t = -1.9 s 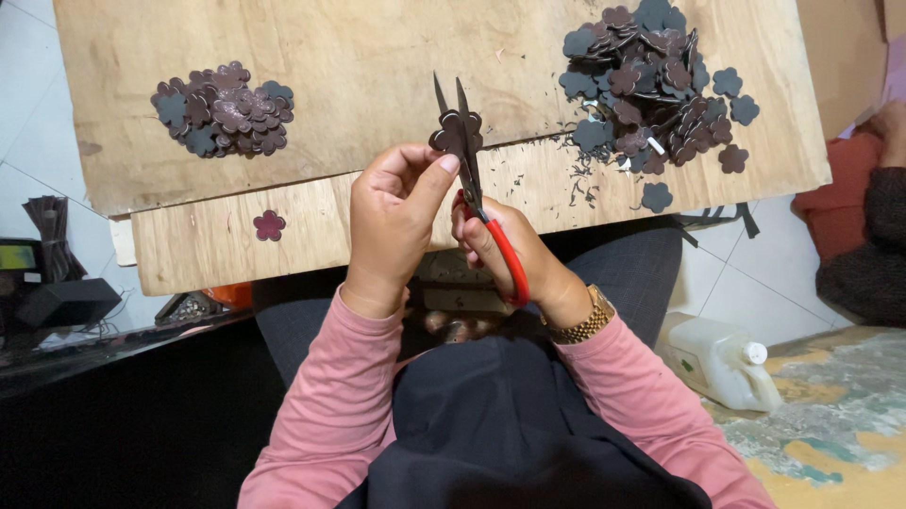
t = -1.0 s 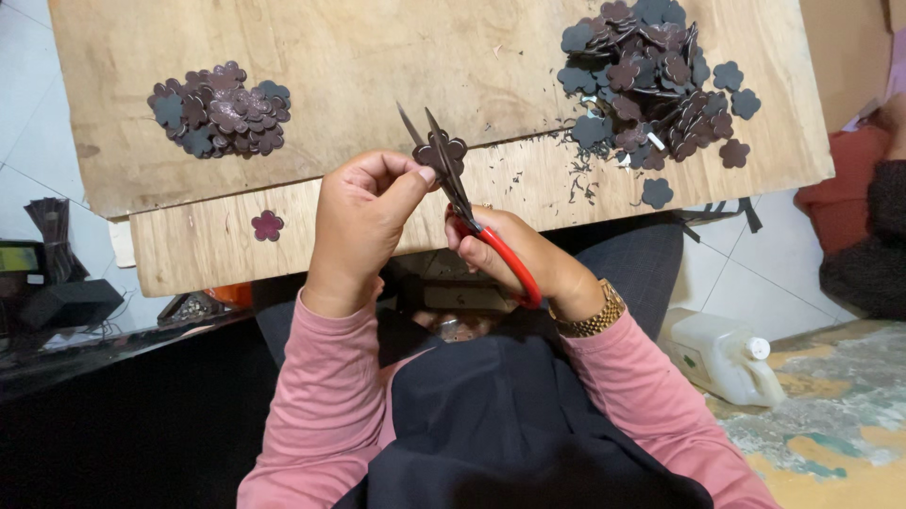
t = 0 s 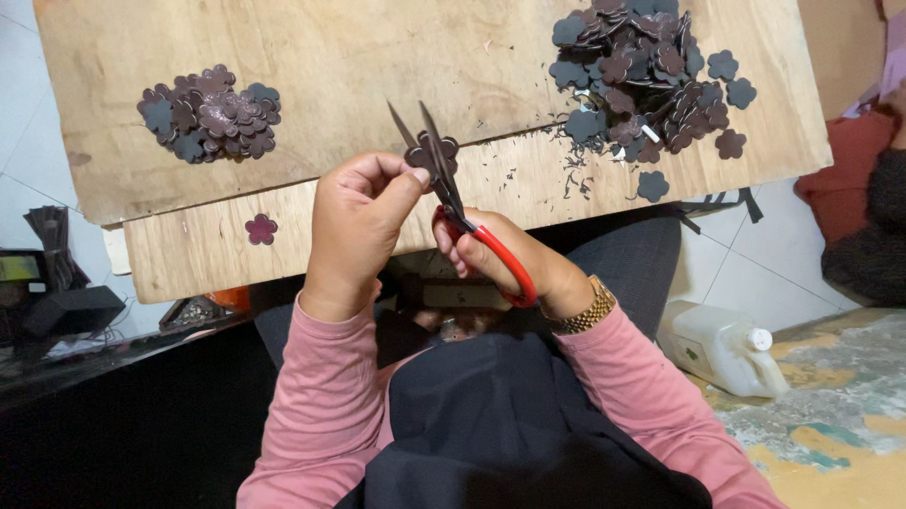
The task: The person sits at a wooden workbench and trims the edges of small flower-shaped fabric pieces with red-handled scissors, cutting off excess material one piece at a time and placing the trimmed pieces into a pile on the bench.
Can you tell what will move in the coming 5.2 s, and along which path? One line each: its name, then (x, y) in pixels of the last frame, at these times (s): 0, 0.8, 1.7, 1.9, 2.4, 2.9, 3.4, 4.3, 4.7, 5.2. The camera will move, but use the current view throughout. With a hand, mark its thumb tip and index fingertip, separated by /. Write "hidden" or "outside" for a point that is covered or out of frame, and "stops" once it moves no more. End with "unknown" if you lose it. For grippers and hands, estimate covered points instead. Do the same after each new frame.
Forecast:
red-handled scissors: (454, 212) (501, 168) (567, 155) (567, 154) (491, 177) (473, 196) (471, 203) (527, 158) (540, 156) (474, 152)
dark brown flower-shaped fabric piece: (432, 156) (428, 131) (470, 157) (459, 149) (425, 123) (437, 129) (447, 150) (449, 138) (470, 169) (465, 176)
left hand: (418, 173)/(422, 177) (419, 159)/(420, 153) (457, 168)/(470, 169) (446, 163)/(457, 164) (420, 142)/(424, 133) (432, 152)/(439, 151) (439, 167)/(443, 167) (440, 160)/(445, 150) (471, 176)/(470, 167) (463, 172)/(471, 166)
right hand: (459, 244)/(447, 254) (467, 203)/(470, 206) (491, 180)/(516, 172) (493, 183)/(518, 178) (452, 223)/(465, 191) (445, 249)/(450, 217) (448, 242)/(446, 221) (482, 190)/(475, 183) (481, 192)/(496, 166) (474, 199)/(488, 152)

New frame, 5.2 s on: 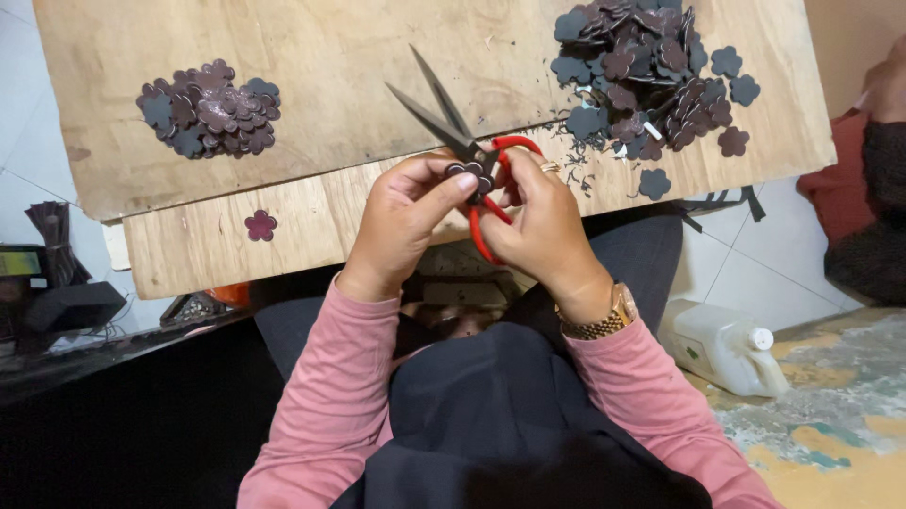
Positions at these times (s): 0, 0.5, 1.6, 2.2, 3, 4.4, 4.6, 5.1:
red-handled scissors: (477, 156) (543, 147) (485, 182) (453, 211) (460, 213) (559, 162) (562, 156) (491, 181)
dark brown flower-shaped fabric piece: (469, 180) (468, 169) (427, 136) (430, 157) (448, 164) (469, 167) (452, 159) (430, 162)
left hand: (466, 177)/(474, 170) (463, 176)/(468, 167) (417, 156)/(410, 140) (410, 169)/(404, 159) (426, 174)/(422, 166) (465, 175)/(469, 171) (450, 169)/(452, 161) (423, 168)/(426, 155)
right hand: (478, 202)/(492, 155) (483, 185)/(502, 159) (485, 223)/(452, 211) (463, 256)/(432, 245) (473, 247)/(440, 249) (490, 188)/(512, 177) (498, 185)/(517, 176) (463, 226)/(465, 206)

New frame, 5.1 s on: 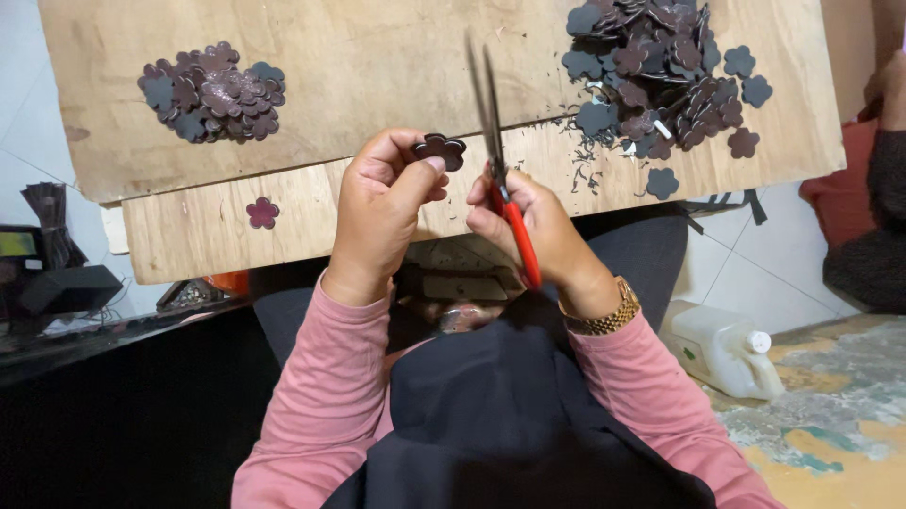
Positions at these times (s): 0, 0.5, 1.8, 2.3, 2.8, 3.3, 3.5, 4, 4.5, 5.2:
red-handled scissors: (500, 174) (469, 204) (473, 206) (470, 206) (469, 206) (473, 199) (474, 201) (470, 213) (468, 218) (468, 223)
dark brown flower-shaped fabric piece: (439, 151) (433, 144) (443, 148) (437, 149) (435, 154) (449, 139) (449, 138) (429, 139) (439, 165) (437, 169)
left hand: (432, 158)/(435, 144) (431, 154)/(425, 136) (442, 163)/(433, 153) (436, 163)/(422, 148) (430, 167)/(404, 143) (438, 165)/(442, 156) (445, 161)/(447, 161) (423, 156)/(430, 157) (430, 182)/(430, 185) (429, 185)/(429, 188)
right hand: (470, 219)/(472, 199) (457, 245)/(441, 220) (455, 237)/(450, 226) (466, 242)/(462, 237) (466, 240)/(466, 244) (468, 228)/(461, 236) (468, 228)/(461, 238) (476, 255)/(457, 253) (479, 264)/(461, 256) (476, 273)/(454, 262)

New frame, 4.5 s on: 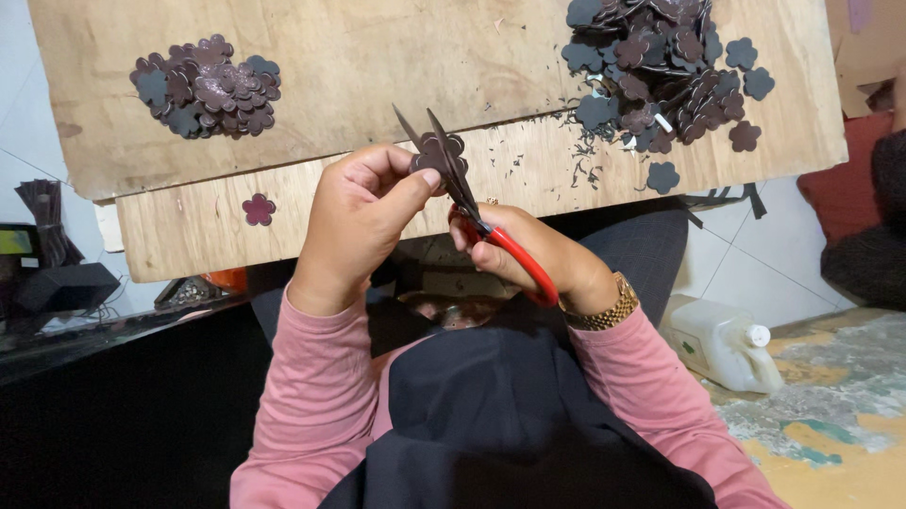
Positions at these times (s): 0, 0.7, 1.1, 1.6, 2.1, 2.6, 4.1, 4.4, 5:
red-handled scissors: (469, 212) (469, 216) (472, 216) (468, 213) (467, 208) (523, 171) (469, 198) stops
dark brown flower-shaped fabric piece: (439, 158) (437, 163) (439, 164) (437, 163) (443, 160) (438, 139) (424, 126) (446, 143) (447, 154)
left hand: (431, 176)/(430, 179) (429, 179)/(429, 182) (430, 183)/(430, 186) (428, 180)/(428, 180) (439, 179)/(439, 177) (431, 160)/(431, 151) (419, 143)/(416, 130) (437, 158)/(433, 144) (442, 168)/(438, 155)
right hand: (481, 258)/(462, 250) (477, 267)/(455, 257) (484, 257)/(472, 262) (482, 246)/(472, 264) (480, 244)/(472, 258) (479, 205)/(476, 201) (439, 254)/(448, 216) (442, 251)/(449, 225) (445, 248)/(451, 232)

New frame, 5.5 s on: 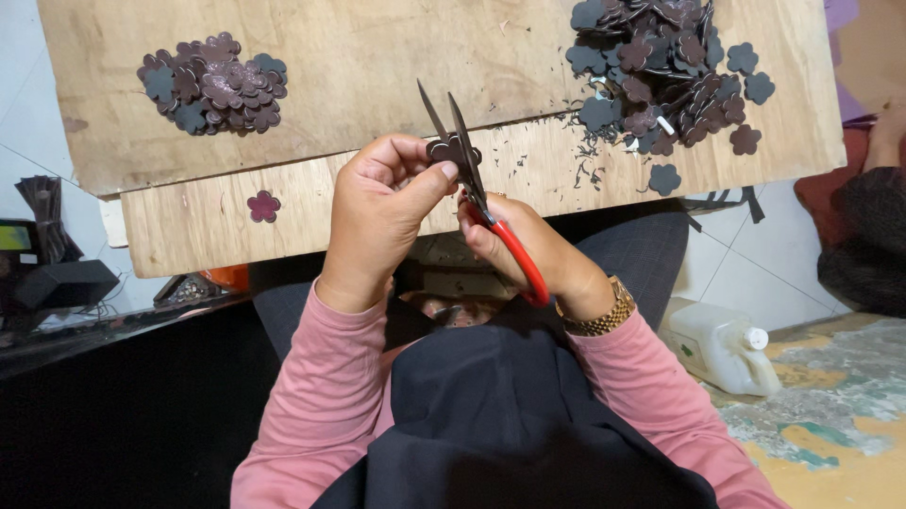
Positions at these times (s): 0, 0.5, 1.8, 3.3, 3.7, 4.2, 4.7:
red-handled scissors: (477, 201) (515, 173) (592, 159) (481, 212) stops
dark brown flower-shaped fabric piece: (453, 154) (455, 158) (491, 165) (462, 163) (461, 163) (460, 161) (448, 148)
left hand: (446, 167)/(445, 155) (447, 170)/(440, 160) (485, 165)/(491, 159) (446, 175)/(428, 150) (445, 178)/(424, 152) (445, 175)/(421, 152) (438, 166)/(430, 140)
right hand: (465, 237)/(468, 235) (488, 203)/(476, 199) (512, 182)/(535, 172) (462, 265)/(450, 235) (464, 271)/(452, 240) (467, 255)/(454, 238) (474, 252)/(452, 228)

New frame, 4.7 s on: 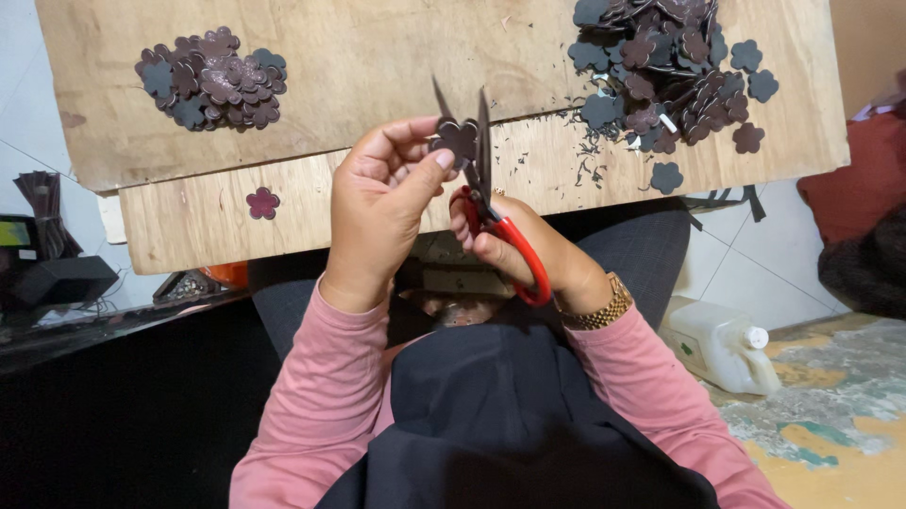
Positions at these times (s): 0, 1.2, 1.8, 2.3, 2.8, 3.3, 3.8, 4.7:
red-handled scissors: (481, 201) (587, 150) (524, 159) (495, 159) (484, 191) (480, 212) stops
dark brown flower-shaped fabric piece: (454, 141) (448, 148) (442, 141) (424, 141) (430, 159) (443, 171) stops
left hand: (444, 159)/(437, 133) (439, 151)/(441, 148) (417, 141)/(433, 127) (403, 151)/(409, 124) (427, 163)/(421, 151) (446, 175)/(428, 171) (459, 179)/(438, 179) (453, 179)/(433, 176)
right hand: (479, 244)/(457, 221) (520, 172)/(537, 165) (485, 196)/(503, 163) (471, 204)/(487, 175) (460, 231)/(447, 193) (486, 267)/(445, 218) (493, 265)/(449, 222) (490, 256)/(456, 236)

